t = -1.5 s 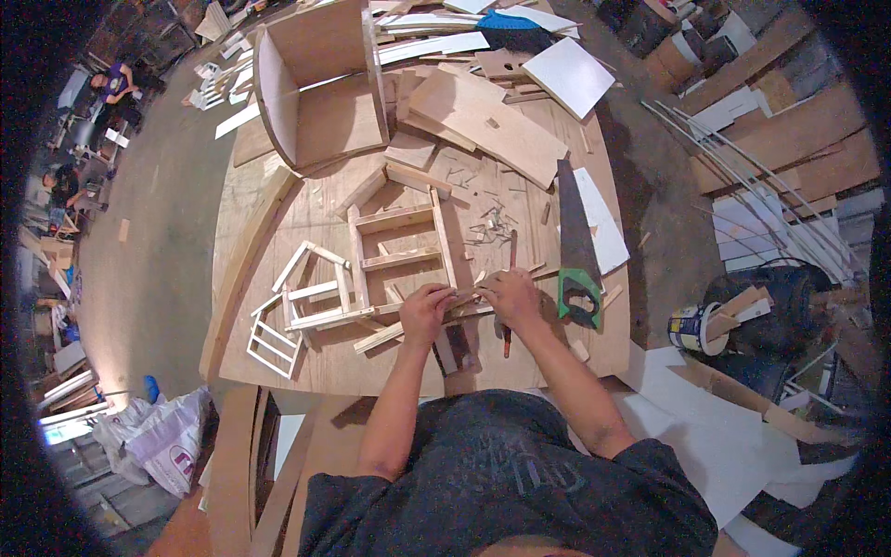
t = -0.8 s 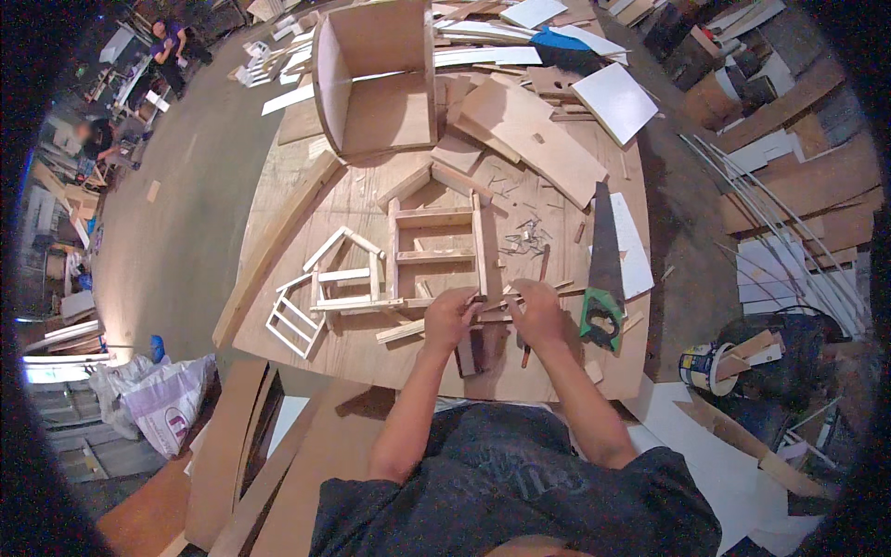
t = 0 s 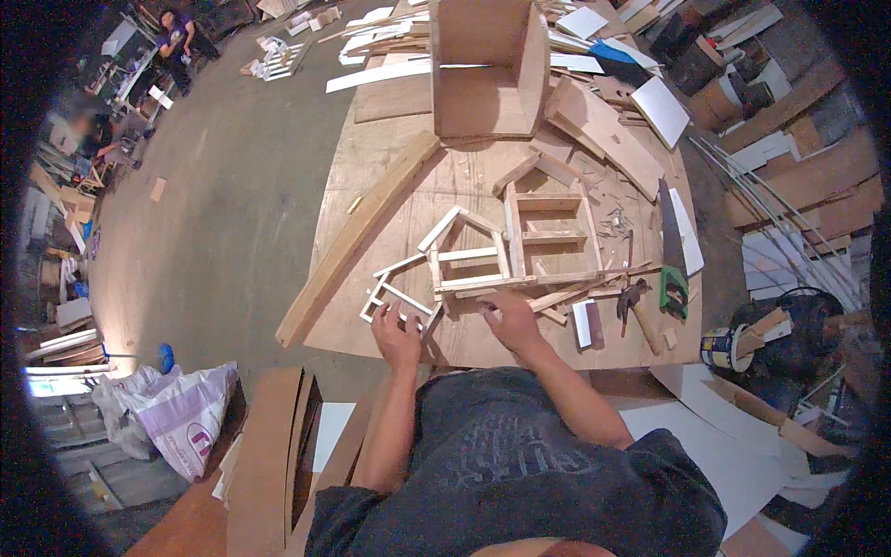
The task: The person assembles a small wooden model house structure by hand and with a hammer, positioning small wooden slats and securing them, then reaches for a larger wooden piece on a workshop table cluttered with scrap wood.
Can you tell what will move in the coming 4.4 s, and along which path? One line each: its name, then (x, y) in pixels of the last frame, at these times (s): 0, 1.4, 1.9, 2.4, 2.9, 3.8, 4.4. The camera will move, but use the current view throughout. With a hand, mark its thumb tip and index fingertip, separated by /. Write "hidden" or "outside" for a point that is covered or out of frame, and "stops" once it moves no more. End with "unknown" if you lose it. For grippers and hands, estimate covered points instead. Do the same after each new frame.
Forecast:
small white house-shaped frame: (404, 295) (428, 302) (636, 260) (658, 237) (633, 237) (622, 241) (624, 239)
left hand: (409, 317)/(397, 302) (394, 343)/(386, 335) (584, 293)/(579, 277) (609, 285)/(613, 267) (606, 283)/(609, 268) (592, 289)/(598, 273) (592, 288)/(599, 272)
right hand: (483, 314)/(481, 301) (466, 326)/(475, 302) (640, 294)/(644, 284) (667, 263)/(668, 256) (646, 259)/(644, 251) (633, 266)/(631, 258) (637, 265)/(634, 257)

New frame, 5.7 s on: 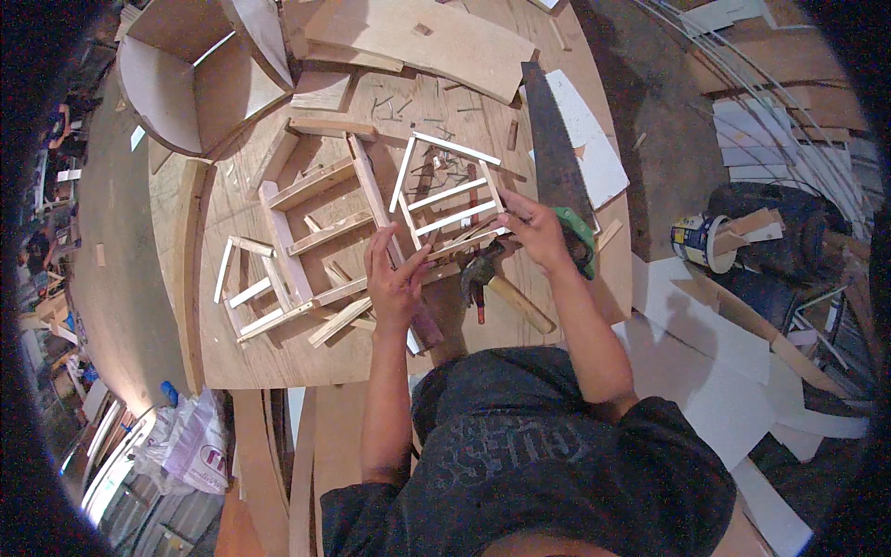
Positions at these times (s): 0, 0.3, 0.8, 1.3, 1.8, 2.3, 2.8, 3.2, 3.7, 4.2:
small white house-shaped frame: (450, 195) (450, 192) (494, 154) (392, 289) (437, 273) (501, 284) (482, 288) (483, 284) (503, 285) (548, 289)
left hand: (424, 266)/(428, 247) (423, 265)/(424, 244) (416, 284)/(400, 260) (343, 345)/(341, 331) (257, 338)/(263, 336) (256, 306)/(261, 295) (250, 307)/(258, 297) (238, 293)/(248, 284) (256, 298)/(264, 289) (323, 307)/(324, 297)
right hand: (498, 219)/(498, 191) (500, 218)/(498, 193) (534, 203)/(543, 174) (445, 301)/(441, 273) (475, 304)/(478, 278) (524, 320)/(536, 301) (506, 308)/(536, 295) (497, 289)/(525, 277) (527, 306)/(540, 302) (565, 320)/(576, 313)

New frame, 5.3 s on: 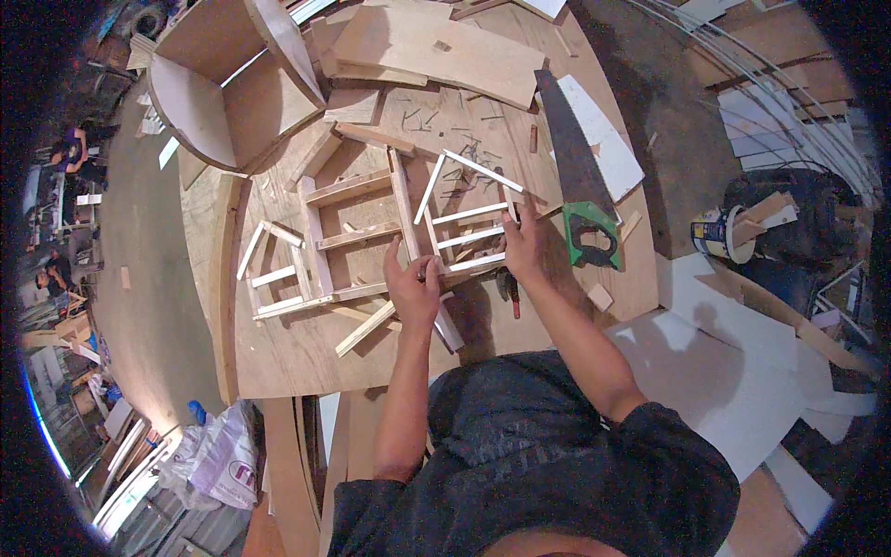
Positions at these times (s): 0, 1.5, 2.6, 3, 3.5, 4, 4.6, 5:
small white house-shaped frame: (468, 216) (472, 216) (471, 215) (474, 214) (473, 213) (476, 211) (564, 209) (557, 208)
left hand: (434, 261)/(429, 258) (430, 261)/(427, 249) (433, 275)/(442, 276) (433, 277)/(442, 272) (438, 273)/(447, 271) (438, 274)/(447, 271) (443, 304)/(440, 288) (407, 280)/(405, 266)
right hand: (503, 219)/(507, 208) (505, 261)/(512, 213) (504, 257)/(509, 212) (505, 257)/(510, 214) (506, 256)/(513, 209) (514, 238)/(519, 213) (580, 252)/(594, 233) (573, 246)/(583, 230)

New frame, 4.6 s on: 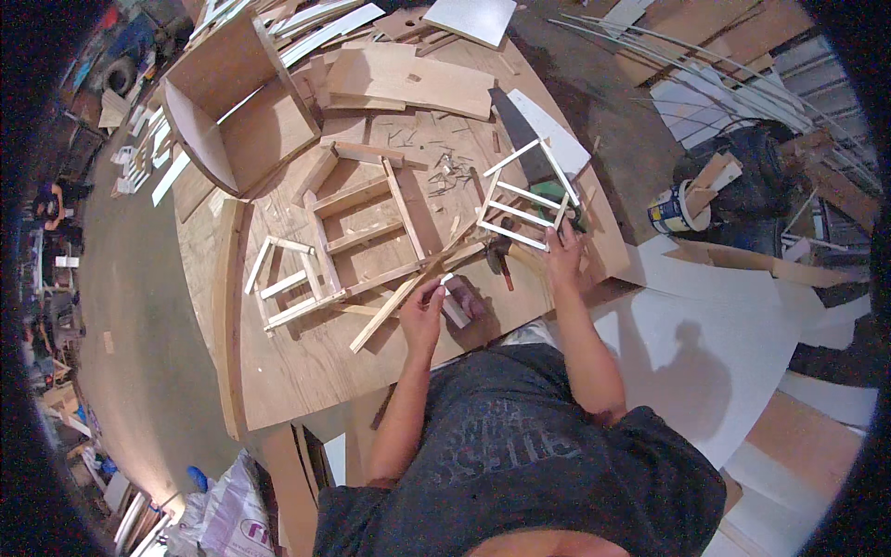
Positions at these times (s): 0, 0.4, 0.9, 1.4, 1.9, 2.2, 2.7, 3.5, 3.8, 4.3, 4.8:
small white house-shaped frame: (526, 198) (522, 198) (515, 183) (484, 177) (380, 255) (385, 249) (366, 262) stops
long thick wooden plank: (230, 317) (230, 317) (230, 317) (230, 317) (230, 317) (230, 317) (233, 317) (256, 322) (308, 286) (442, 157) (500, 143)
left hand: (442, 288)/(436, 279) (405, 278)/(399, 273) (430, 258)/(425, 251) (395, 290)/(394, 279) (339, 338)/(338, 328) (324, 352)/(321, 341) (245, 346)/(219, 337) (251, 374)/(226, 354) (272, 317)/(260, 284) (420, 184)/(442, 138) (452, 258)/(438, 223)
right hand: (548, 229)/(556, 212) (541, 225)/(546, 213) (537, 208)/(541, 194) (511, 206)/(510, 198) (423, 256)/(428, 243) (439, 254)/(443, 236) (283, 310)/(285, 286) (316, 295)/(322, 258) (437, 273)/(455, 219) (531, 261)/(536, 219) (528, 242)/(545, 218)

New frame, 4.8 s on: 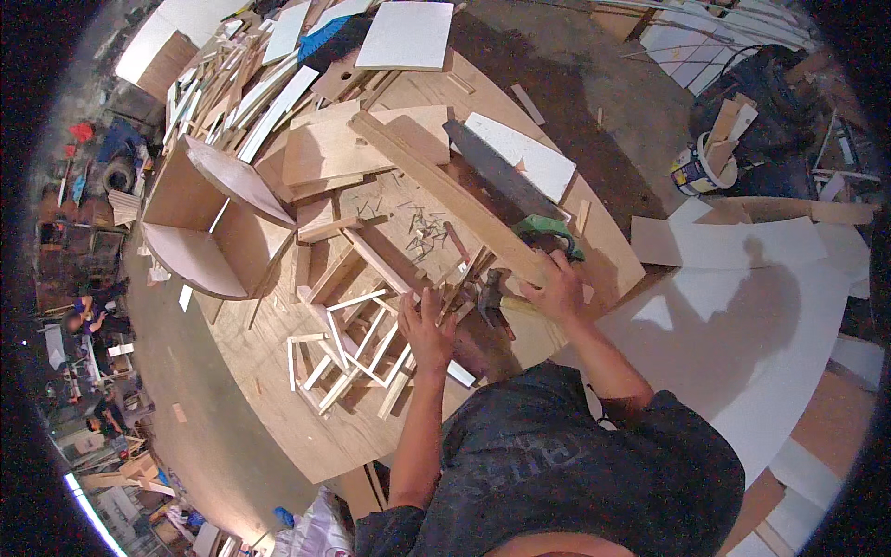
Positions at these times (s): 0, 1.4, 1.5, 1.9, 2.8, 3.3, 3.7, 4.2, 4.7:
small white house-shaped frame: (368, 336) (368, 336) (368, 336) (368, 336) (368, 336) (368, 355) (392, 340) (508, 228) (458, 267)
long thick wooden plank: (457, 199) (417, 260) (417, 263) (417, 252) stops
left hand: (451, 317)/(426, 289) (435, 320)/(435, 309) (435, 322)/(434, 311) (436, 331)/(436, 322) (436, 326)/(432, 315) (370, 388)/(355, 384) (383, 383)/(373, 371) (450, 322)/(441, 304) (447, 325)/(443, 319)
right hand: (524, 283)/(538, 252) (463, 330)/(474, 298) (460, 331)/(472, 300) (469, 323)/(487, 301) (472, 317)/(487, 289) (425, 357)/(434, 340) (444, 345)/(451, 330) (546, 258)/(545, 251) (510, 274)/(511, 264)

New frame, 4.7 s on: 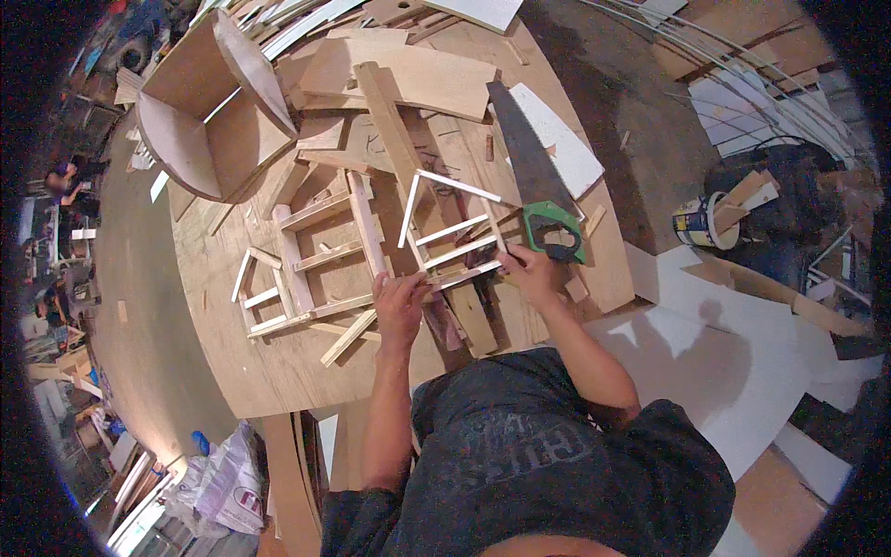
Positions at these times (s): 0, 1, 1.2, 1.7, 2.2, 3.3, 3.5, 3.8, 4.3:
small white house-shaped frame: (454, 230) (445, 223) (440, 215) stops
left hand: (424, 287)/(422, 279) (397, 288)/(396, 274) (399, 282)/(398, 269) (413, 280)/(407, 270) (414, 275)/(412, 265) stops
right hand: (503, 254)/(506, 245) (491, 252)/(492, 246) (489, 239)/(487, 237) (495, 235)/(492, 235) (493, 229)/(490, 229) (487, 239)/(488, 227) stops

